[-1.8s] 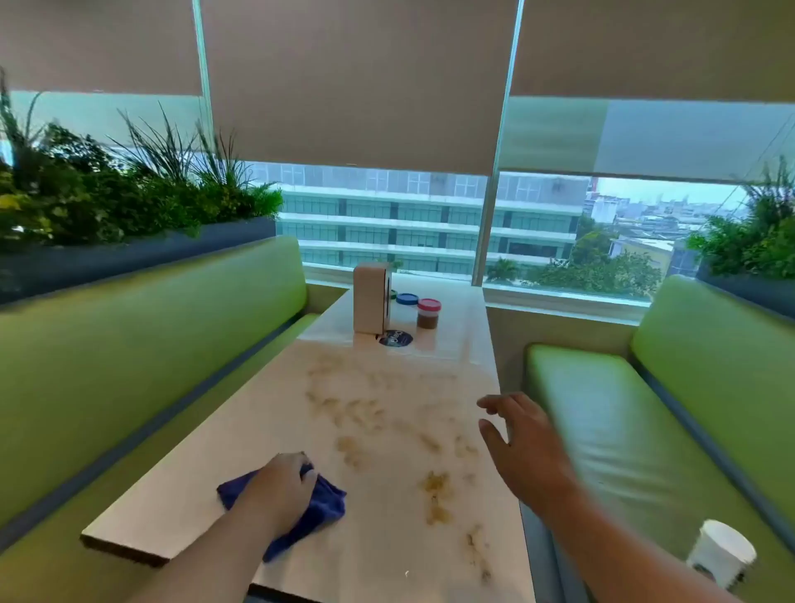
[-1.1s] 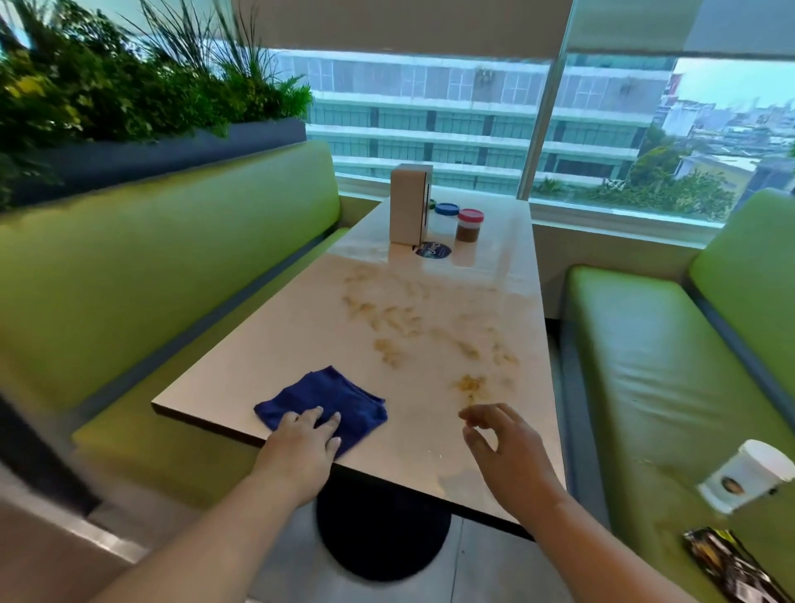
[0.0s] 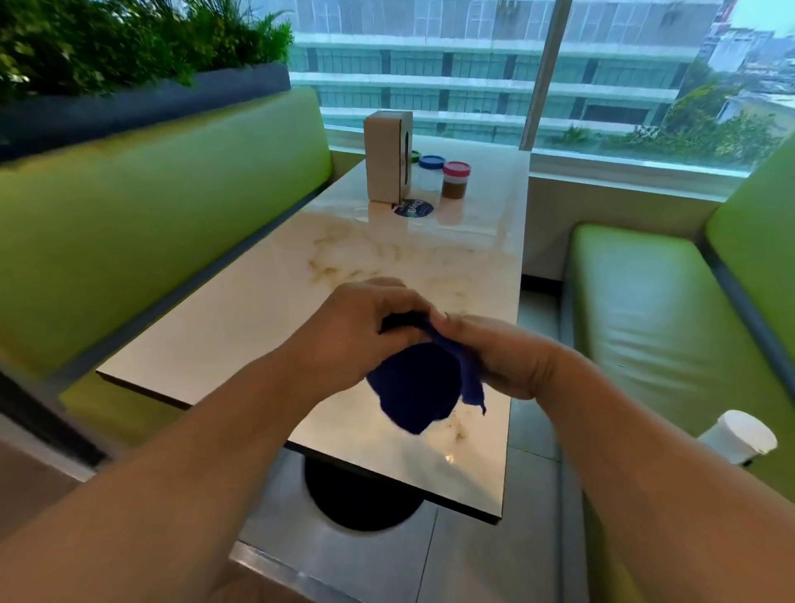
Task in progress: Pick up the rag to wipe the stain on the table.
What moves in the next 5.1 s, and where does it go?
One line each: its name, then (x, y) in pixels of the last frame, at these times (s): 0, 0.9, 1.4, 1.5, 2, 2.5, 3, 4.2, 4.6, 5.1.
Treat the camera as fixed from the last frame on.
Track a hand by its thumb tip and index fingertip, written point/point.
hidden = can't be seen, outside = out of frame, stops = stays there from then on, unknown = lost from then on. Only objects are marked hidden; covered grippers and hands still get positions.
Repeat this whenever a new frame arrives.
dark blue rag: (422, 377) (465, 408) (458, 428) (473, 424) (480, 443) (471, 436) (469, 437) (475, 424) (473, 442) (479, 421)
left hand: (426, 331)/(446, 320) (280, 365)/(288, 358) (271, 372)/(274, 348) stops
right hand: (423, 311)/(392, 330) (471, 420)/(461, 382) (454, 436)/(450, 409) (462, 436)/(461, 414) (456, 466)/(444, 441) (448, 446)/(444, 421) (450, 442)/(447, 421) (458, 418)/(456, 404) (440, 428)/(438, 411) (466, 403)/(464, 391)

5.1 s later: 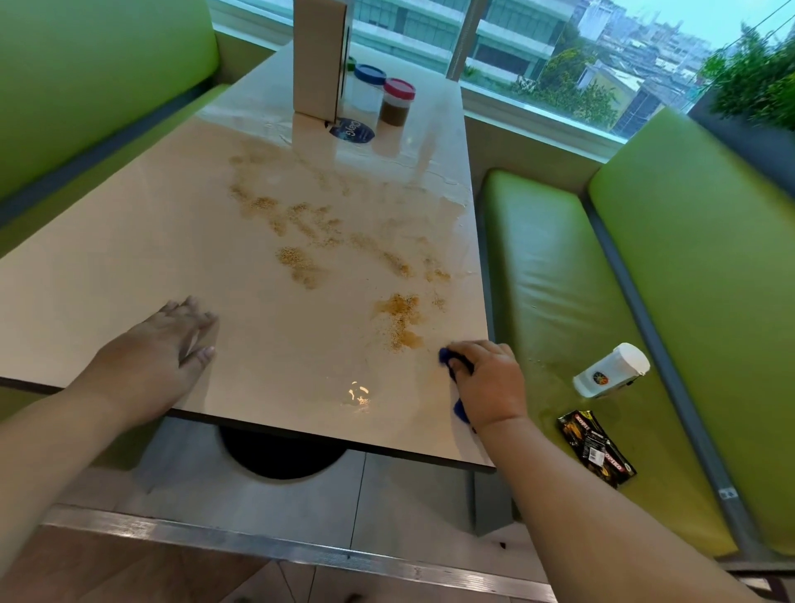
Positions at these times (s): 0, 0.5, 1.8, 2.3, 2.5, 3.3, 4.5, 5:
dark blue rag: (466, 375) (460, 373) (386, 389) (367, 381) (333, 386) (261, 355) (372, 386) (433, 395)
left hand: (211, 345)/(215, 309) (211, 346)/(216, 310) (212, 342)/(215, 302) (160, 347)/(161, 304) (161, 345)/(162, 299) (129, 345)/(135, 298) (154, 332)/(158, 302) (303, 348)/(304, 318)
right hand: (453, 359)/(448, 346) (436, 371)/(431, 352) (377, 368)/(364, 350) (317, 385)/(315, 343) (287, 398)/(277, 359) (211, 378)/(195, 338) (336, 388)/(325, 355) (411, 398)/(410, 358)

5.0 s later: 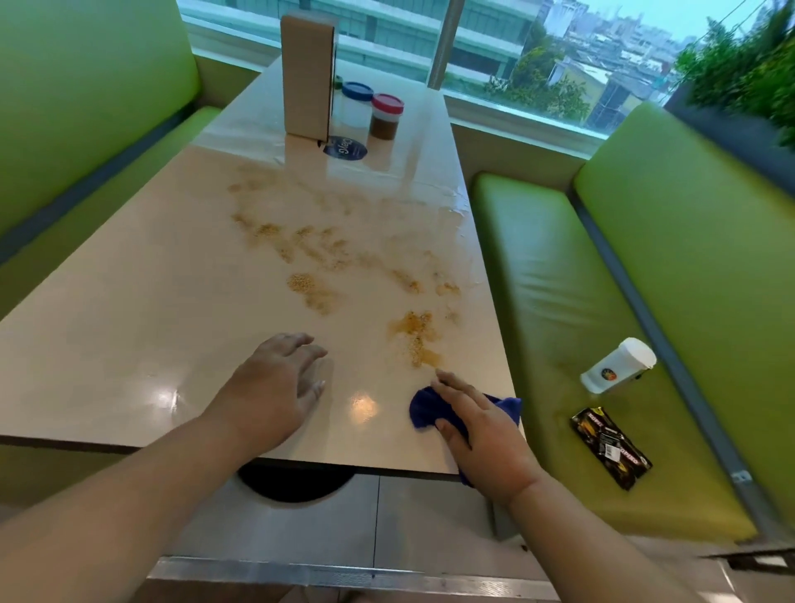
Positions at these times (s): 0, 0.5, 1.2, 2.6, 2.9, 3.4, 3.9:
dark blue rag: (460, 413) (478, 385) (462, 383) (461, 367) (444, 371) (443, 370) (422, 365)
right hand: (437, 418)/(432, 377) (457, 381)/(447, 353) (442, 387)/(424, 361) (442, 366)/(427, 341) (425, 376)/(408, 349) (424, 372)/(407, 348) (399, 363)/(385, 339)

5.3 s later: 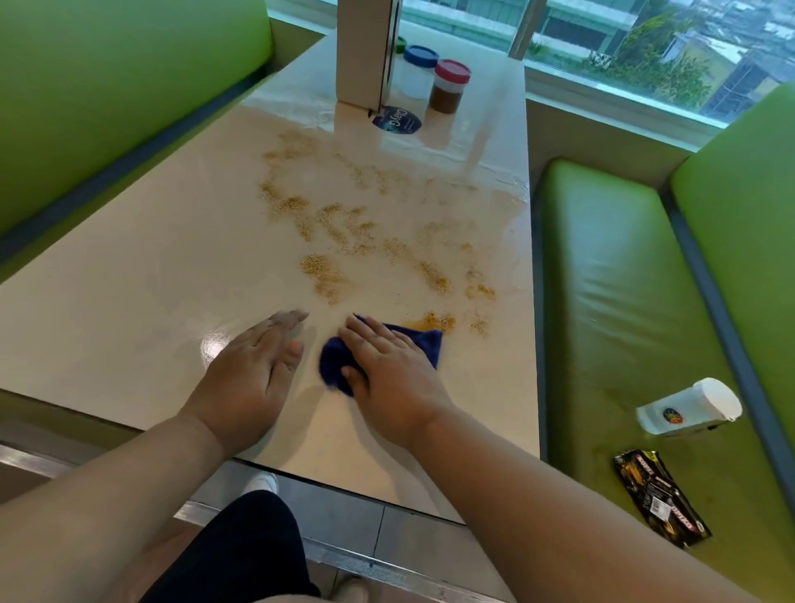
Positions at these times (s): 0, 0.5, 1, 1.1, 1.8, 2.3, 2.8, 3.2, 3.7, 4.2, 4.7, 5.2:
dark blue rag: (376, 356) (453, 385) (502, 370) (501, 378) (508, 343) (501, 356) (499, 358) (495, 355) (483, 352) (473, 336) (477, 332) (473, 349)
left hand: (301, 344)/(309, 309) (314, 357)/(316, 318) (381, 351)/(378, 317) stops
right hand: (344, 360)/(340, 318) (422, 390)/(410, 348) (475, 364)/(472, 328) (474, 374)/(469, 336) (482, 333)/(484, 302) (478, 352)/(470, 318) (479, 354)/(463, 320) (477, 353)/(459, 319) (466, 347)/(445, 317) (456, 329)/(436, 300) (459, 326)/(443, 297) (456, 346)/(433, 316)

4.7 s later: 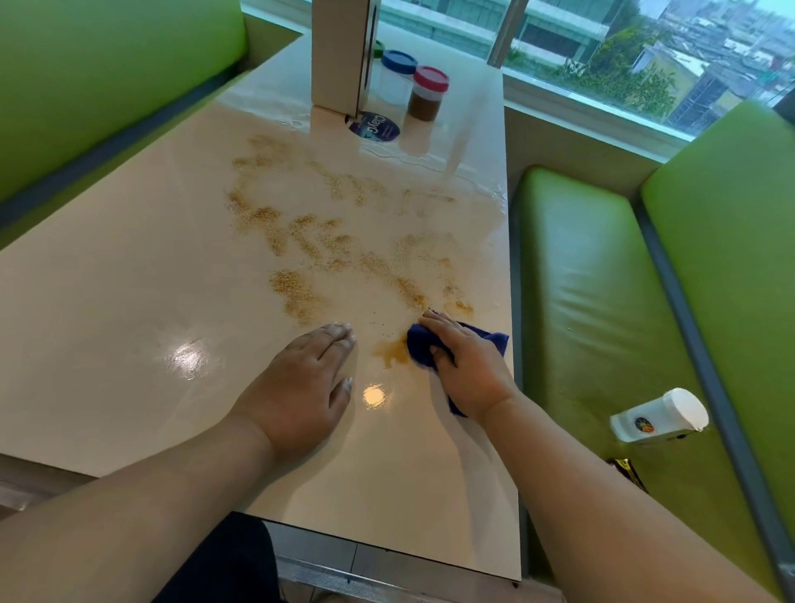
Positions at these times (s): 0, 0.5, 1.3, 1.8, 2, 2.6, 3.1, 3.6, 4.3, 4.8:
dark blue rag: (455, 352) (450, 371) (427, 358) (423, 379) (423, 369) (399, 357) (396, 346) (401, 340) (386, 332) (384, 343)
left hand: (353, 376)/(353, 335) (352, 375)/(353, 334) (352, 376)/(355, 332) (354, 375)/(356, 330) (353, 375)/(355, 332) (310, 382)/(310, 344) (308, 381)/(310, 346) (309, 379)/(310, 345) (308, 379)/(311, 343) (308, 380)/(307, 336)
right hand: (436, 347)/(420, 316) (433, 367)/(409, 337) (408, 353)/(386, 324) (405, 378)/(378, 348) (404, 365)/(380, 336) (374, 349)/(374, 310) (369, 340)/(361, 305) (380, 333)/(374, 307) (353, 321)/(353, 292) (353, 337)/(356, 295)

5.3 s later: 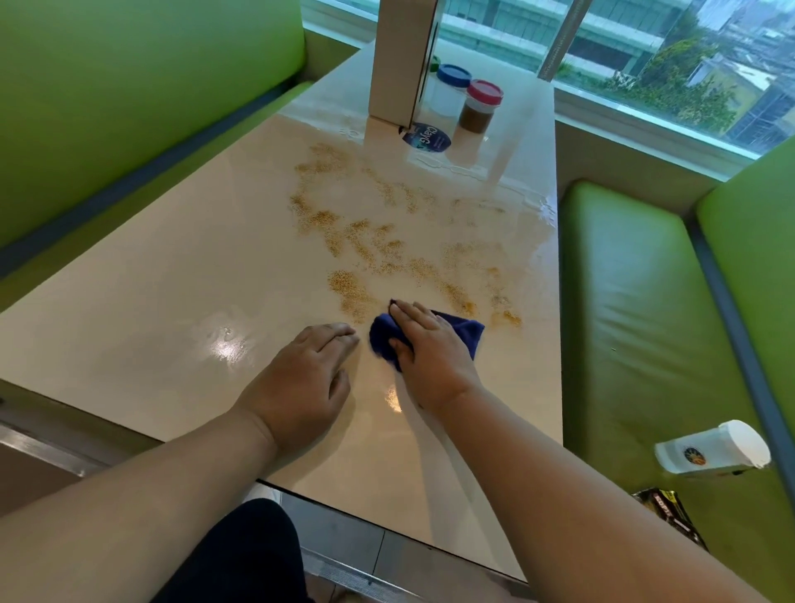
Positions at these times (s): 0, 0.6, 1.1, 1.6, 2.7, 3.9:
dark blue rag: (422, 338) (412, 356) (408, 338) (394, 330) (364, 331) (357, 312)
left hand: (349, 368)/(356, 333) (300, 343)/(285, 305) (300, 342)/(285, 306) (301, 342)/(286, 305) (290, 338)/(286, 302) (284, 337)/(286, 301)
right hand: (395, 332)/(392, 298) (382, 353)/(381, 312) (382, 336)/(377, 300) (364, 326)/(362, 290) (338, 339)/(324, 309) (325, 313)/(324, 277)

